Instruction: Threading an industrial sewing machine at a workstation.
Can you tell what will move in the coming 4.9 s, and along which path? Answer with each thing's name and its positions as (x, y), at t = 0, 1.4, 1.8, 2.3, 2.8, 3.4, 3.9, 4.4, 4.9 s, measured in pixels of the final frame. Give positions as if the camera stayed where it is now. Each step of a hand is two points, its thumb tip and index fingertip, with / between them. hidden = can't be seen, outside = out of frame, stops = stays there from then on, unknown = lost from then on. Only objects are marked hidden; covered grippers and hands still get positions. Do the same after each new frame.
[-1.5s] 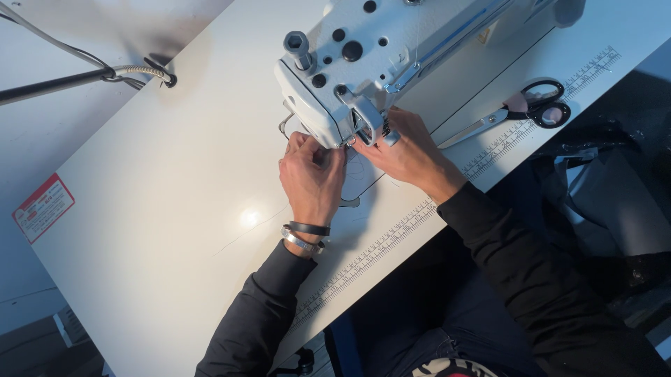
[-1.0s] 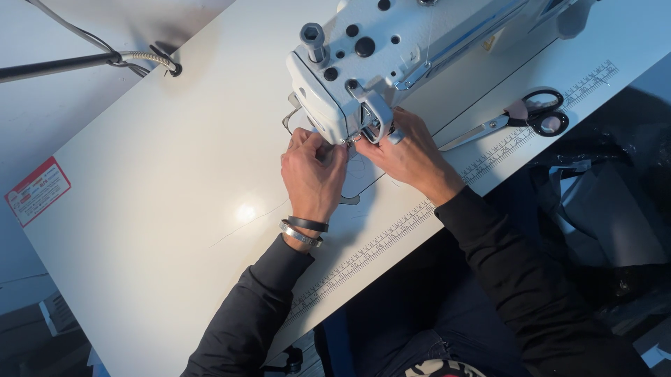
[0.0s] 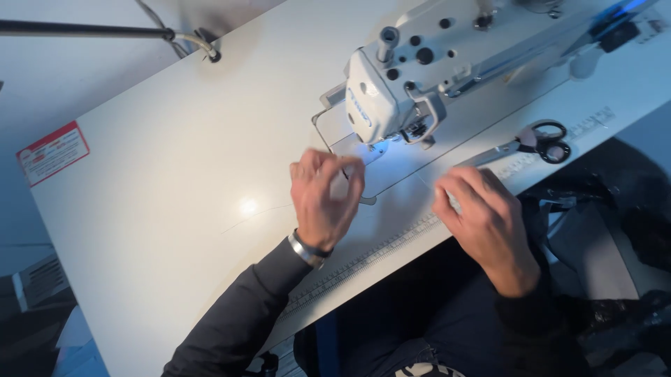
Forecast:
thin sewing thread: (424, 180) (362, 191) (358, 176) (375, 151) stops
left hand: (360, 175)/(356, 166) (352, 166)/(352, 168) (351, 151)/(348, 149) (353, 150)/(354, 146) (349, 150)/(352, 145) (351, 153)/(351, 146) (350, 151)/(350, 148) stops
right hand: (438, 188)/(442, 182) (376, 200)/(372, 191) (375, 200)/(373, 187) (406, 163)/(412, 148) (395, 167)/(391, 153) (395, 167)/(391, 152) (394, 167)/(390, 151) stops

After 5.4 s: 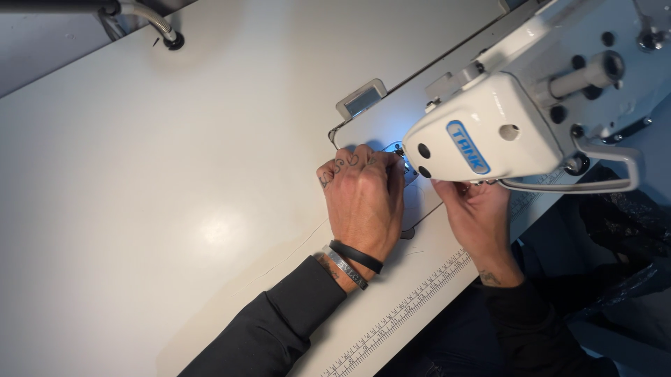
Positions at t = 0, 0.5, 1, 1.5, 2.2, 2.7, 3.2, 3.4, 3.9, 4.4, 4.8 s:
thin sewing thread: (413, 165) (407, 166) (406, 169) (493, 200) (473, 236) (428, 215) (399, 212) (403, 195) (404, 189) (414, 171) (413, 173)
left hand: (399, 167)/(394, 167) (403, 164)/(396, 165) (404, 166)/(397, 166) (415, 185)/(414, 180) (464, 251)/(464, 247) (410, 195)/(407, 193) (389, 195)/(384, 194) (392, 183)/(389, 181) (390, 183)/(388, 175) (392, 186)/(389, 168) (395, 188)/(386, 167)
right hand: (435, 177)/(436, 161) (424, 175)/(414, 154) (423, 174)/(412, 157) (504, 211)/(512, 203) (475, 232)/(479, 218) (430, 235)/(433, 220) (412, 224)/(407, 213) (421, 222)/(415, 211) (420, 229)/(411, 216) (439, 177)/(433, 159) (431, 183)/(419, 164)

